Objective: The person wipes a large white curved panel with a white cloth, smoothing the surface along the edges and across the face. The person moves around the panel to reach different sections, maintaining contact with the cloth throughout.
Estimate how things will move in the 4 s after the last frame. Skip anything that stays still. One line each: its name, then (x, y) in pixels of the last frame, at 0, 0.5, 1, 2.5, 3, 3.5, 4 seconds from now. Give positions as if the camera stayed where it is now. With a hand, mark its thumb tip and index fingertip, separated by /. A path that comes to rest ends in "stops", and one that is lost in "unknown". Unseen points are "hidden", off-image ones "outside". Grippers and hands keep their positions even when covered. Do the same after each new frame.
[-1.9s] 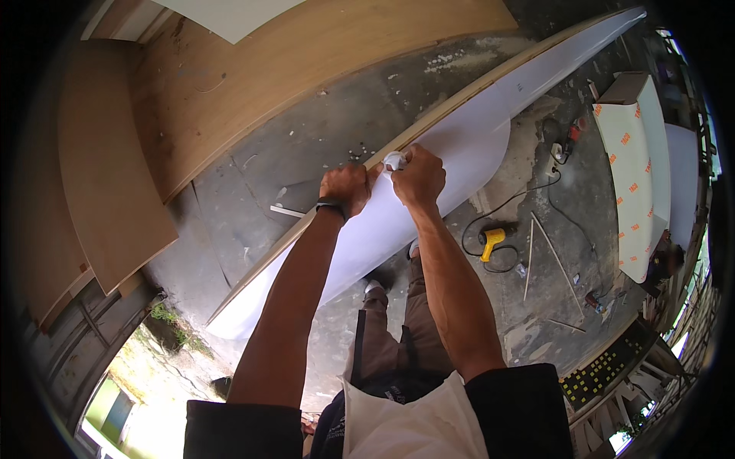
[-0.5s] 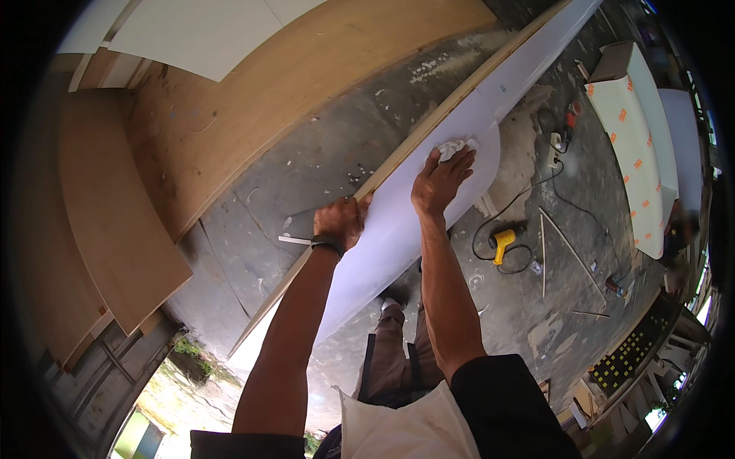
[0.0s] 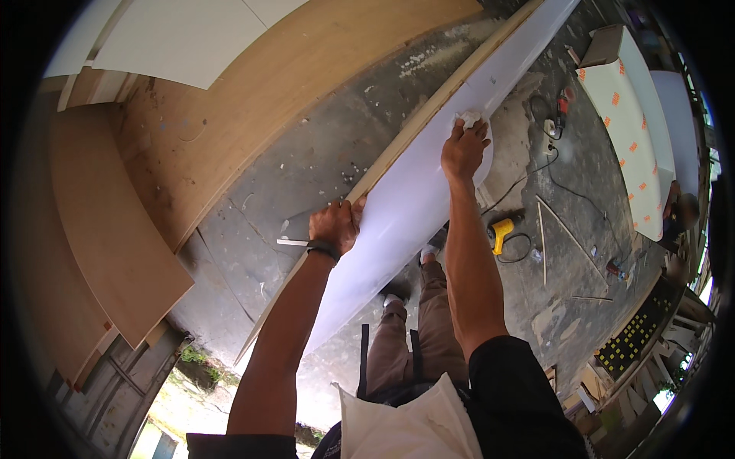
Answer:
white cloth: (470, 119) (473, 108) (496, 120) (493, 135) (488, 137) (486, 132) (492, 120)
large white curved panel with wooden edge: (418, 184) (426, 182) (425, 178) stops
right hand: (460, 121)/(483, 121) (468, 107)/(481, 110) (489, 105)/(492, 113) (491, 123)/(494, 133) (491, 125)/(496, 129) (487, 121)/(484, 127) (492, 114)/(493, 109)

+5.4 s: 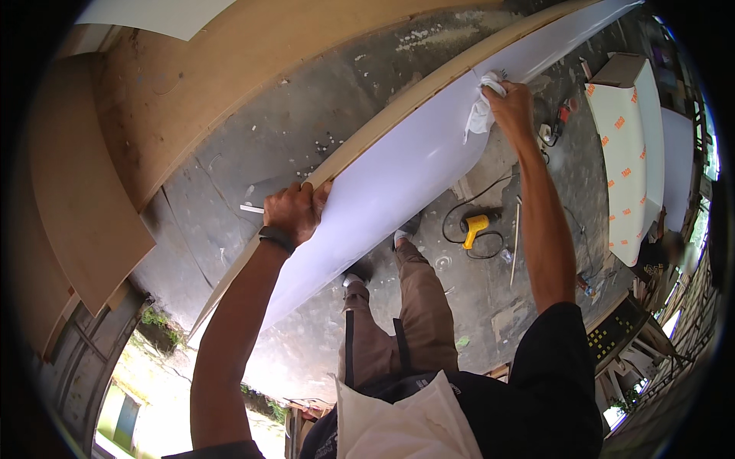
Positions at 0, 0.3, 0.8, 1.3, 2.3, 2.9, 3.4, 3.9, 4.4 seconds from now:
white cloth: (485, 103) (477, 92) (473, 81) (478, 75) (376, 141) (392, 166) (429, 126) (485, 97) (383, 180)
large white curved panel with wooden edge: (408, 164) (410, 163) (407, 171) (401, 169) (423, 172) (413, 147) (407, 188) (390, 171) (406, 171)
left hand: (326, 189)/(307, 201) (323, 183)/(304, 198) (323, 183)/(304, 198) (329, 181)/(311, 197) (325, 178)/(306, 191) (325, 175)/(307, 188) (321, 173)/(303, 187) (328, 180)/(310, 194) (325, 178)/(309, 188)
right hand: (481, 88)/(485, 90) (472, 73)/(481, 71) (469, 65)/(474, 68) (468, 67)/(484, 70) (384, 164)/(382, 150) (387, 167)/(396, 171) (398, 117)/(444, 135) (465, 86)/(494, 114) (349, 176)/(400, 188)

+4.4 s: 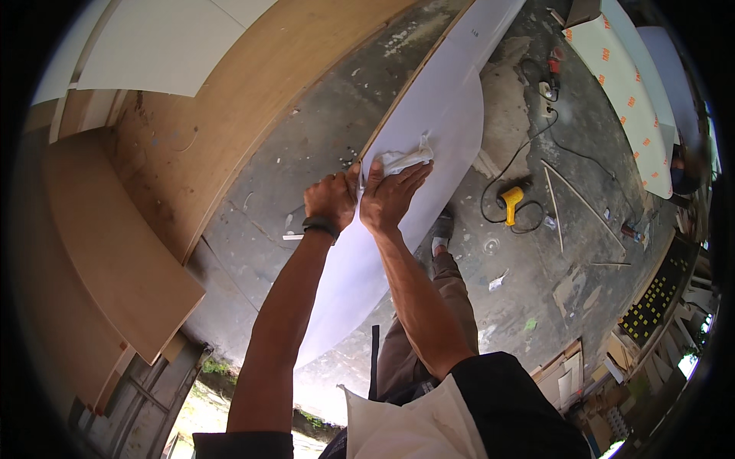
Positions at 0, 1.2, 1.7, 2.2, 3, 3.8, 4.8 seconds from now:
white cloth: (407, 158) (388, 203) (385, 202) (428, 128) (394, 170) (449, 90) (445, 107)
large white curved panel with wooden edge: (425, 147) (411, 163) (408, 161) (397, 170) (409, 151) (404, 159) (404, 156)
right hand: (375, 161)/(424, 164) (355, 210)/(402, 206) (360, 206)/(406, 200) (449, 104)/(459, 113) (366, 177)/(416, 171) (453, 64)/(467, 68) (434, 100)/(455, 104)

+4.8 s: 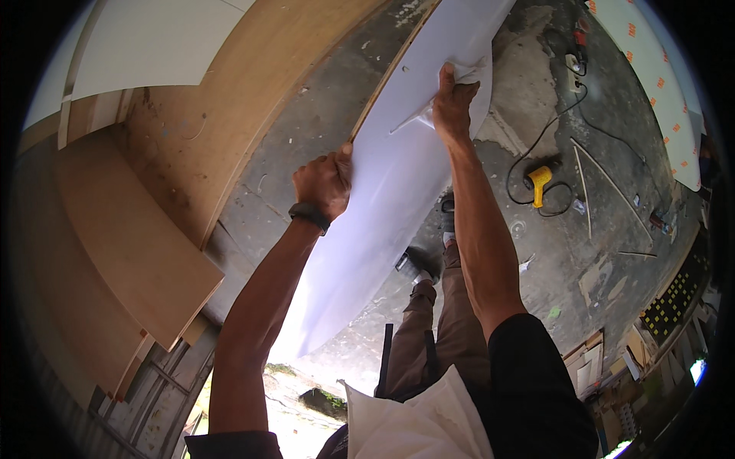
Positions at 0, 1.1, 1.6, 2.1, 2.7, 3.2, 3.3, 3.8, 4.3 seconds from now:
white cloth: (459, 76) (440, 99) (401, 148) (423, 129) (424, 110) (463, 61) (475, 49) (399, 136) (479, 53)
right hand: (444, 66)/(472, 72) (417, 96)/(459, 104) (376, 159)/(429, 145) (396, 130)/(446, 131) (395, 120)/(442, 116) (437, 53)/(479, 64) (452, 38)/(482, 46) (364, 150)/(428, 127) (461, 45)/(480, 45)

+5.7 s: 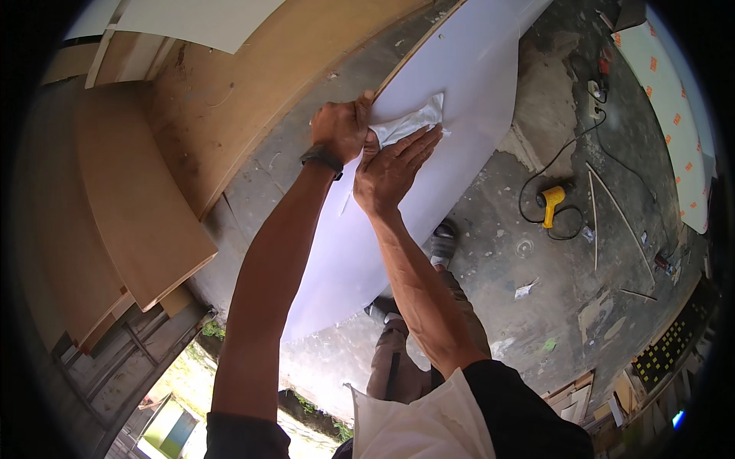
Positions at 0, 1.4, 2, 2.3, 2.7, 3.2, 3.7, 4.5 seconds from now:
white cloth: (409, 122) (375, 162) (406, 144) (426, 122) (433, 116) (355, 216) (366, 197) (411, 128)
large white curved panel with wooden edge: (442, 112) (362, 205) (351, 201) (359, 190) (363, 190) (371, 191) (371, 181) (374, 166)
left hand: (370, 97)/(360, 122) (299, 227)/(299, 230) (303, 238)/(302, 241) (302, 241)/(301, 244) (305, 240)/(303, 243) (309, 236)/(308, 232) (306, 237)/(303, 238) (303, 240)/(300, 243)
right hand: (365, 134)/(431, 125) (349, 157)/(408, 171) (379, 134)/(437, 150) (399, 114)/(454, 127) (398, 112)/(457, 128) (321, 215)/(376, 228) (337, 193)/(391, 208) (386, 128)/(437, 138)

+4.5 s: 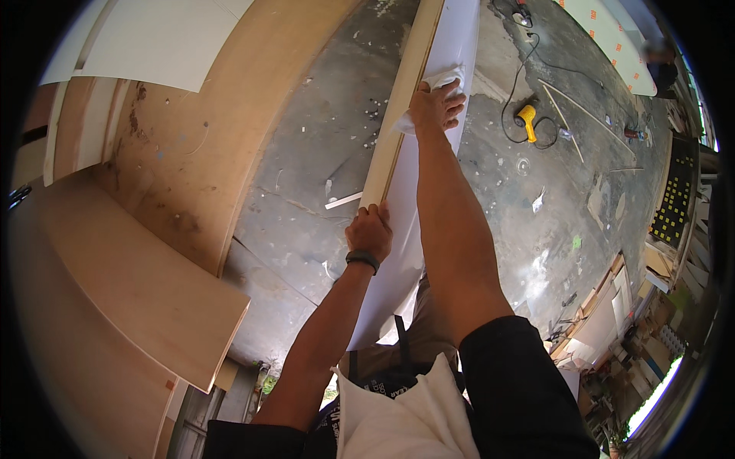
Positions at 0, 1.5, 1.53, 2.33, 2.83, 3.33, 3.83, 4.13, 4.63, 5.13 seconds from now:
white cloth: (441, 80) (436, 72) (437, 70) (411, 128) (436, 51) (457, 15) (404, 187) (422, 136) (454, 65) (406, 192)
large white curved panel with wooden edge: (425, 117) (427, 116) (426, 116) (431, 117) (430, 117) (435, 112) (435, 134) (430, 123) (428, 125) (434, 138)
right hand: (423, 84)/(460, 83) (402, 85)/(436, 69) (402, 81)/(436, 64) (398, 156)/(414, 127) (433, 56)/(449, 43) (453, 21)/(469, 13) (397, 207)/(419, 181) (422, 145)/(448, 128) (455, 72)/(466, 61) (398, 213)/(425, 185)

